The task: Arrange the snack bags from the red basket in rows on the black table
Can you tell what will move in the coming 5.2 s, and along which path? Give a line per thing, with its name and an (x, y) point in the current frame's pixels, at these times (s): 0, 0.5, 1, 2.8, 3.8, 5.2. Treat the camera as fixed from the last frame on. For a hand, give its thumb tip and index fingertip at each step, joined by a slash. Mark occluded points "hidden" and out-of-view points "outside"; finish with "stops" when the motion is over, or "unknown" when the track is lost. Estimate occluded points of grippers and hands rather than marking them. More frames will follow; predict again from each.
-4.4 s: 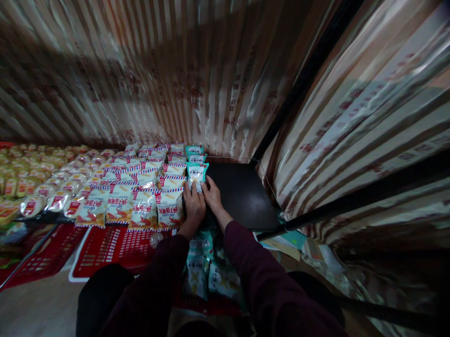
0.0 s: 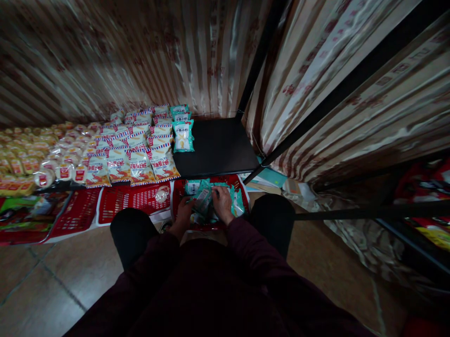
teal and white snack bag: (202, 198) (207, 195) (214, 200) (207, 199) (207, 193) (194, 160)
left hand: (196, 200)/(193, 198) (208, 203)/(205, 198) (218, 214)/(218, 201) (203, 202)/(196, 192) (201, 194)/(196, 182) (191, 172)/(184, 161)
right hand: (215, 191)/(212, 190) (218, 192)/(213, 191) (215, 193)/(214, 191) (214, 204)/(212, 197) (213, 186)/(210, 189) (198, 164)/(198, 160)

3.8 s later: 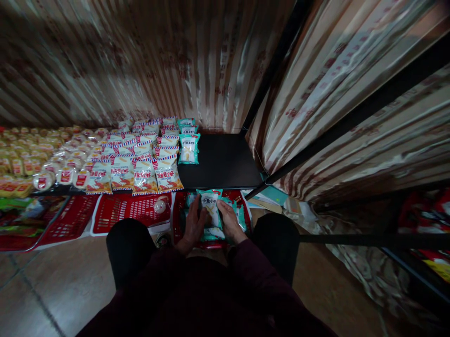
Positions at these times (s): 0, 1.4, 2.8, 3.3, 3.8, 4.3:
teal and white snack bag: (210, 208) (199, 174) (192, 163) stops
left hand: (204, 209)/(199, 196) (195, 185)/(188, 173) (196, 179)/(193, 167) (196, 178)/(191, 165) (195, 178)/(189, 165) (196, 181)/(191, 165)
right hand: (217, 201)/(213, 204) (203, 178)/(202, 173) (197, 166)/(197, 161) stops

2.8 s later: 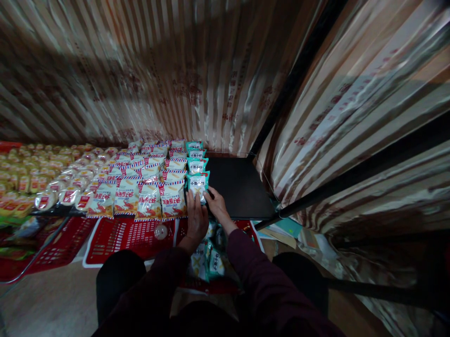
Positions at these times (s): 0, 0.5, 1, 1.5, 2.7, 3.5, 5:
teal and white snack bag: (198, 187) (199, 187) (198, 186) (197, 190) (196, 192) (197, 197) (197, 197)
left hand: (203, 208)/(200, 194) (203, 206)/(197, 191) (202, 206)/(196, 191) (202, 210)/(198, 192) (205, 225)/(207, 209) (196, 251)/(200, 236) (193, 255)/(193, 242)
right hand: (204, 193)/(203, 186) (205, 193)/(205, 187) (204, 193)/(204, 188) (203, 195)/(205, 186) (207, 208)/(205, 200) (206, 238)/(201, 232) (204, 249)/(207, 236)

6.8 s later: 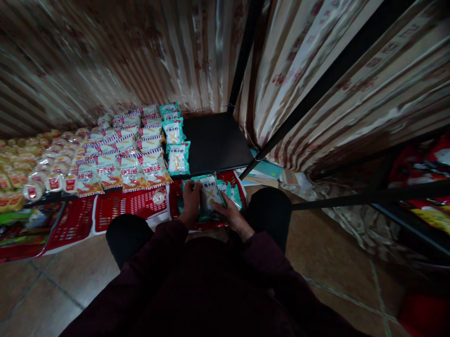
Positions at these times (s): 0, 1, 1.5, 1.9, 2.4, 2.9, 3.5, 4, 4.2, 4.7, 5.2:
teal and white snack bag: (207, 193) (217, 190) (210, 189) (209, 191) (211, 193) (212, 192) (215, 186) (214, 183) (214, 183) (214, 181) (214, 176)
left hand: (198, 183)/(197, 183) (215, 198)/(210, 186) (215, 196)/(211, 187) (210, 197)/(210, 189) (210, 200)/(209, 191) (211, 201)/(211, 195) (218, 208)/(213, 199) (212, 192)/(215, 187) (212, 193)/(213, 182) (208, 190)/(207, 180) (210, 184)/(207, 174)
right hand: (213, 204)/(215, 189) (216, 208)/(223, 187) (214, 217)/(216, 188) (214, 210)/(213, 190) (220, 202)/(218, 189) (220, 199)/(220, 189) (219, 198)/(219, 188) (225, 195)/(219, 184) (227, 194)/(221, 184) (228, 191)/(220, 182) (221, 190)/(221, 176)

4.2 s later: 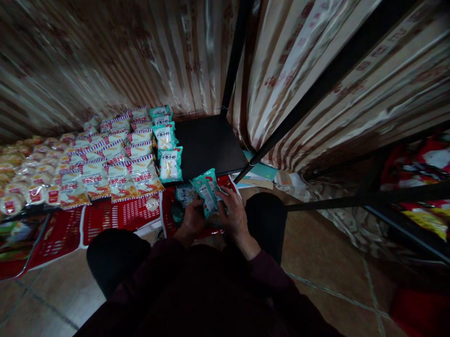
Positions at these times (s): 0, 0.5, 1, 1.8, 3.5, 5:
teal and white snack bag: (207, 191) (206, 189) (206, 185) (209, 182) (170, 164) (172, 162)
left hand: (205, 202)/(206, 190) (201, 198)/(200, 187) (202, 194)/(199, 182) (205, 190)/(204, 177) (174, 189)/(172, 174) (173, 182)/(165, 167)
right hand: (221, 202)/(214, 192) (221, 199)/(213, 190) (213, 199)/(214, 184) (212, 194)/(217, 179) unknown

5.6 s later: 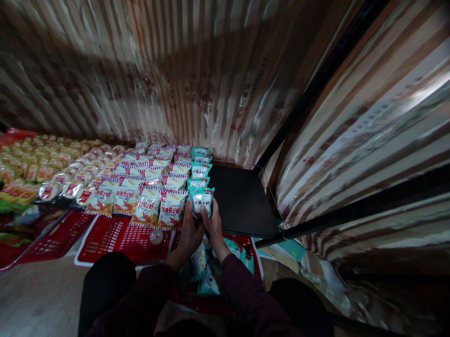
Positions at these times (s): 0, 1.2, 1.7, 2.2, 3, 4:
left hand: (200, 221)/(191, 201) (195, 222)/(192, 205) (189, 227)/(195, 213) (193, 226)/(198, 213) (195, 219)/(199, 204) (201, 263)/(211, 254)

